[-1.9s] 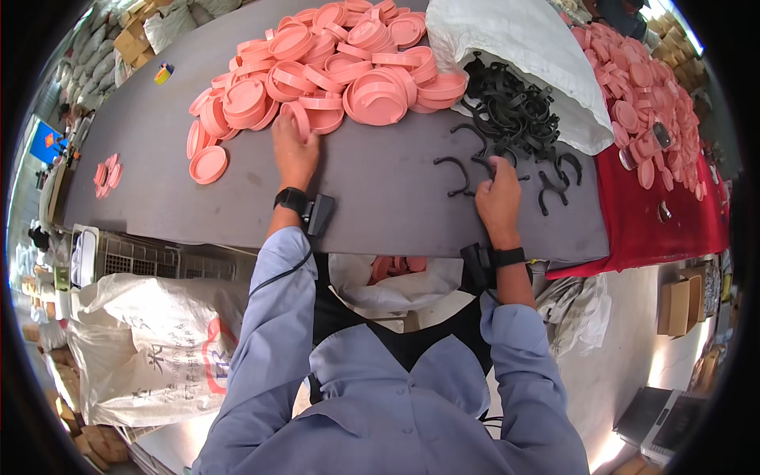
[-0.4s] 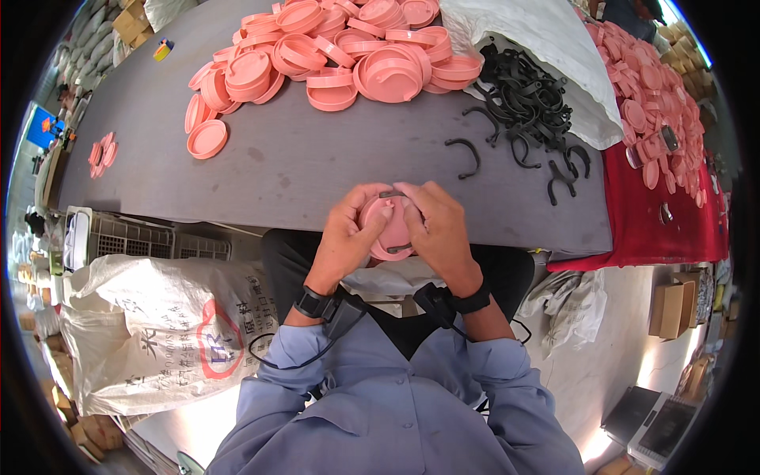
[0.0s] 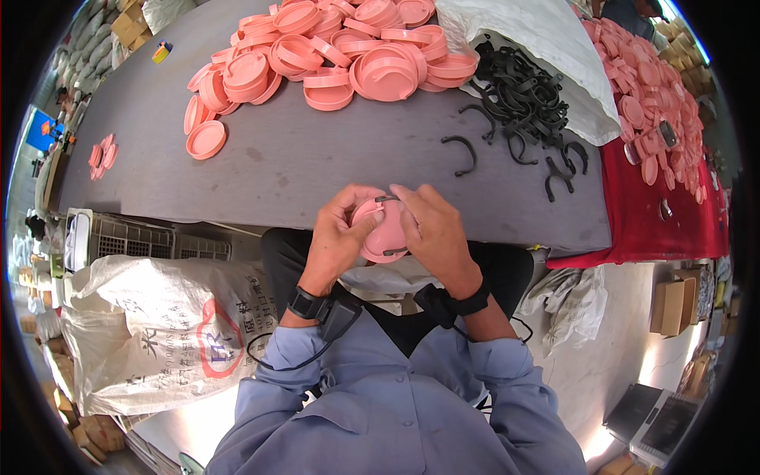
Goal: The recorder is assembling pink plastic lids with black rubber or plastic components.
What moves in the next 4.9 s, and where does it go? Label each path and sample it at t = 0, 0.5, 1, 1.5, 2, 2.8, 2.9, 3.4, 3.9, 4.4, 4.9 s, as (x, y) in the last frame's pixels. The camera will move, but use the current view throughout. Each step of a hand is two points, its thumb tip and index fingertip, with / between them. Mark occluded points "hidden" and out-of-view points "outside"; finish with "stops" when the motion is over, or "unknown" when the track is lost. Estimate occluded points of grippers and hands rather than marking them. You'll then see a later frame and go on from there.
pink plastic lid: (381, 229) (367, 231) (376, 236) (374, 236) (355, 268) hidden hidden hidden hidden hidden hidden
black curved handle: (397, 202) (384, 202) (394, 212) (387, 210) (372, 261) hidden hidden hidden hidden hidden hidden
pink plastic lid: (327, 80) (327, 80) (327, 80) (327, 80) (327, 80) (327, 80) (327, 80) (326, 80) (338, 135) (335, 176) (366, 216)
black curved handle: (469, 147) (469, 147) (469, 147) (469, 147) (469, 147) (469, 147) (469, 147) (459, 152) (465, 154) (450, 163) (403, 193)
left hand: (384, 216)/(382, 196) (367, 206)/(369, 194) (377, 207)/(382, 201) (364, 210)/(364, 203) (357, 259)/(360, 242) (353, 235)/(360, 233) (331, 186)/(332, 181) (336, 95)/(306, 77) (337, 165)/(322, 142) (344, 169)/(335, 159) (377, 200)/(372, 179)
right hand: (408, 211)/(400, 190) (398, 240)/(392, 226) (387, 270)/(389, 262) (387, 261)/(391, 250) (372, 292)/(376, 275) (414, 285)/(415, 262) (432, 278)/(431, 261) (457, 155)/(462, 143) (465, 160)/(466, 146) (441, 163)/(439, 151) (398, 179)/(397, 173)

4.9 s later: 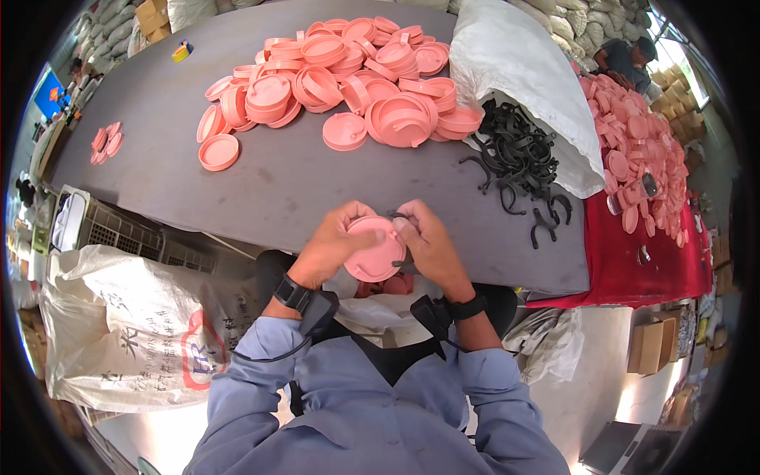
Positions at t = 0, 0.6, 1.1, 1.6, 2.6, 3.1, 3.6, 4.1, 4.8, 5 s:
pink plastic lid: (374, 248) (387, 250) (399, 264) (401, 261) (402, 265) (402, 269) (402, 260) stops
black curved handle: (406, 232) (398, 243) (399, 251) (410, 248) (420, 257) (419, 257) (417, 244) (403, 257) (418, 233) (419, 236)
left hand: (383, 235)/(378, 216) (369, 238)/(370, 220) (389, 246)/(389, 236) (385, 246)/(389, 237) (389, 241)/(395, 233) (388, 245)/(395, 240) (387, 237)/(394, 231) (381, 230)/(387, 227) (398, 223)/(401, 221) (397, 226)/(399, 224)
right hand: (402, 218)/(401, 213) (402, 237)/(403, 217) (400, 253)/(405, 239) (406, 254)/(405, 237) (414, 251)/(413, 237) (415, 256)/(414, 244) (408, 267)/(411, 255) (404, 280)/(405, 269) (409, 278)/(408, 273) (407, 279)/(409, 275)

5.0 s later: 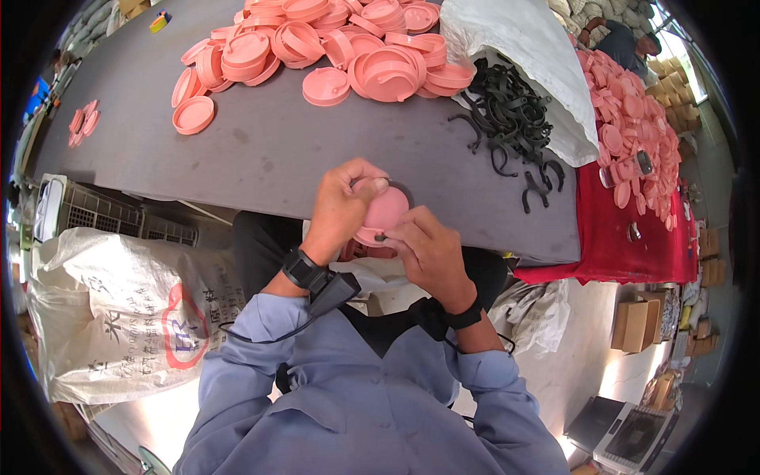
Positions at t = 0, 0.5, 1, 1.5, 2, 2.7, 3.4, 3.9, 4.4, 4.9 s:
pink plastic lid: (382, 214) (370, 227) (346, 257) (369, 246) hidden hidden hidden hidden hidden hidden
black curved handle: (405, 192) (395, 207) (352, 267) (368, 246) hidden hidden hidden hidden hidden hidden
pink plastic lid: (325, 85) (325, 85) (325, 85) (325, 85) (324, 84) (332, 126) (358, 196) (366, 212) (367, 209) (356, 202)
black curved handle: (498, 164) (498, 164) (498, 164) (498, 164) (500, 155) (492, 169) (402, 190) (395, 193) (398, 190) (378, 179)
left hand: (381, 183)/(383, 180) (368, 212)/(363, 194) (343, 262)/(349, 232) (354, 255)/(347, 236) (327, 87)/(302, 70) (340, 129)/(315, 101) (364, 198)/(356, 156) (376, 201)/(369, 180) (372, 192)/(378, 177) (357, 179)/(359, 167)
right hand: (392, 239)/(394, 235) (398, 233)/(399, 212) (354, 286)/(360, 258) (377, 275)/(384, 249) (483, 175)/(495, 161) (488, 178)/(491, 170) (387, 198)/(382, 185) (398, 199)/(394, 180) (399, 206)/(405, 178) (379, 233)/(378, 210)

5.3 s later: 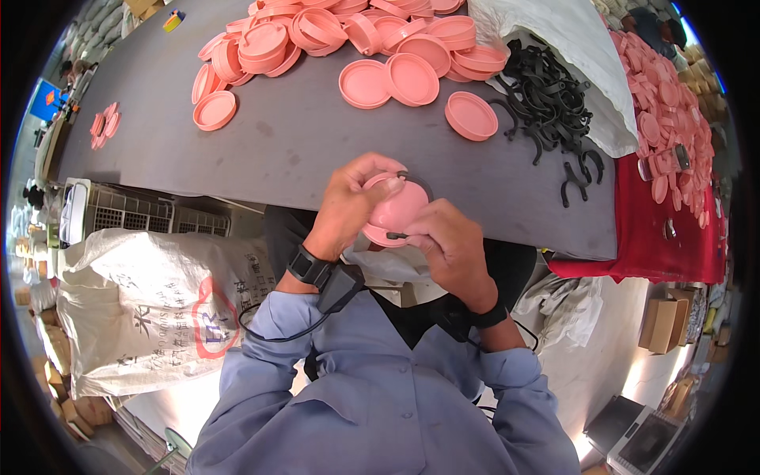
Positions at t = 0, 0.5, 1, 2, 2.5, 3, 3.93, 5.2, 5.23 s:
pink plastic lid: (395, 210) (396, 219) (371, 256) hidden hidden hidden hidden hidden hidden
black curved handle: (422, 185) (416, 195) (392, 244) hidden hidden hidden hidden hidden hidden
pink plastic lid: (471, 115) (471, 115) (471, 115) (473, 114) (430, 139) (375, 167) (419, 196) (394, 214) (399, 213)
black curved handle: hidden hidden hidden hidden (530, 152) (474, 155) (481, 175) (420, 191) (426, 189)
left hand: (398, 182)/(401, 172) (399, 191)/(400, 185) (370, 240)/(375, 227) (456, 140)/(468, 110) (427, 135)/(427, 122) (371, 147)/(364, 133) (416, 186)/(405, 151) (396, 188)/(399, 177) (399, 187)/(402, 177)
right hand: (413, 238)/(414, 231) (408, 249)/(413, 243) (383, 279)/(394, 250) (532, 173)/(542, 167) (523, 168)/(534, 157) (481, 170)/(488, 165) (487, 183)/(481, 151) (410, 249)/(412, 234) (409, 252)/(412, 238)

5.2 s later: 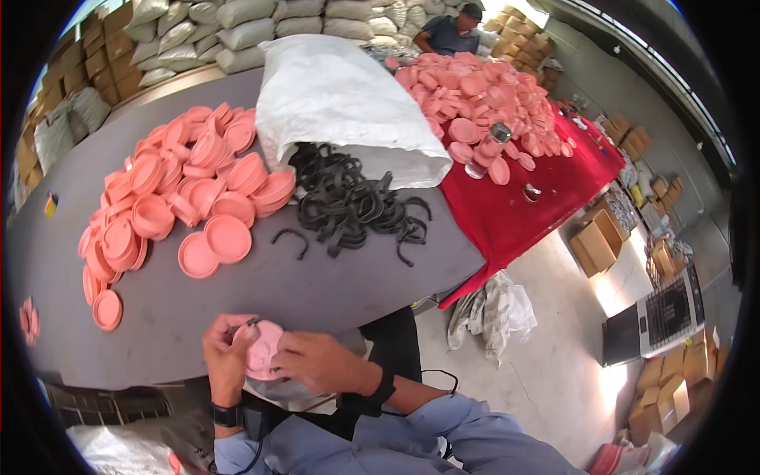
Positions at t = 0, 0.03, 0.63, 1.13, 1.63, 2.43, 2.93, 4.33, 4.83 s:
pink plastic lid: (262, 349) (265, 347) (268, 341) (266, 347) (269, 353) (267, 379) (294, 364) hidden hidden
black curved handle: (271, 324) (274, 321) (284, 321) (276, 323) (272, 330) (258, 388) (288, 362) hidden hidden
pink plastic lid: (198, 255) (198, 255) (198, 255) (198, 255) (198, 255) (198, 255) (198, 255) (169, 302) (188, 314)
left hand: (254, 329)/(252, 320) (256, 328)/(254, 319) (258, 323)/(257, 317) (255, 328)/(252, 326) (252, 336)/(248, 336) (253, 384)/(247, 364) (273, 388)/(268, 368) (147, 303)/(156, 303) (182, 312)/(175, 303)
right hand: (286, 370)/(280, 359) (286, 373)/(280, 362) (286, 374)/(285, 363) (290, 371)/(289, 362) (285, 372)/(286, 354) (283, 405)/(265, 377) (306, 386)/(295, 361) (286, 325)/(283, 311) (283, 252)/(281, 238)

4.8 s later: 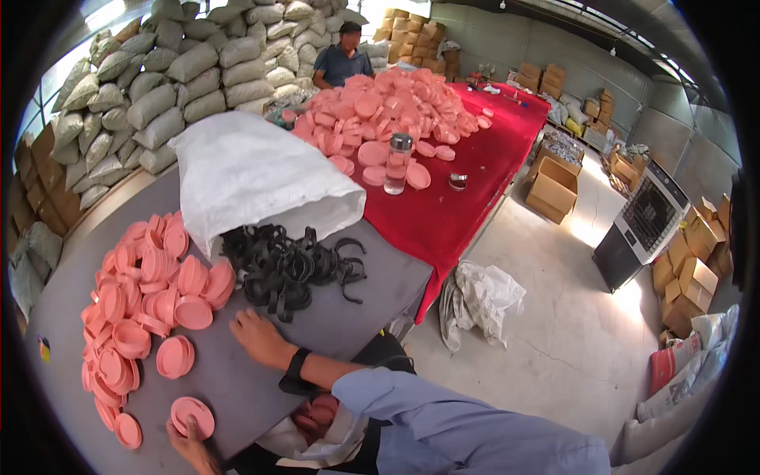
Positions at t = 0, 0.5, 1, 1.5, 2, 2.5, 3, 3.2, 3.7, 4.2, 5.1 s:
pink plastic lid: (192, 418) (208, 443) (230, 427) (244, 429) (248, 431) (230, 428) (243, 432) (251, 439) (280, 464) (301, 440) hidden
black curved handle: (246, 313) (242, 328) (249, 379) (242, 403) (246, 407) (229, 404) (241, 408) (248, 416) (287, 451) (307, 439) hidden
left hand: (187, 418)/(178, 413) (200, 439)/(186, 437) (222, 412)/(218, 407) (228, 417)/(227, 404) (231, 418)/(234, 408) (219, 417)/(216, 404) (235, 419)/(230, 408) (244, 430)/(239, 419) (279, 463)/(265, 453) (302, 439)/(290, 424) (180, 371)/(165, 362)
right hand: (244, 337)/(237, 326) (250, 336)/(244, 328) (248, 382)/(239, 377) (255, 407)/(240, 396) (260, 414)/(244, 400) (264, 438)/(254, 433) (272, 440)/(270, 439) (278, 438)/(278, 435) (305, 471)/(291, 450) (320, 447)/(305, 427) (337, 300)/(344, 292)

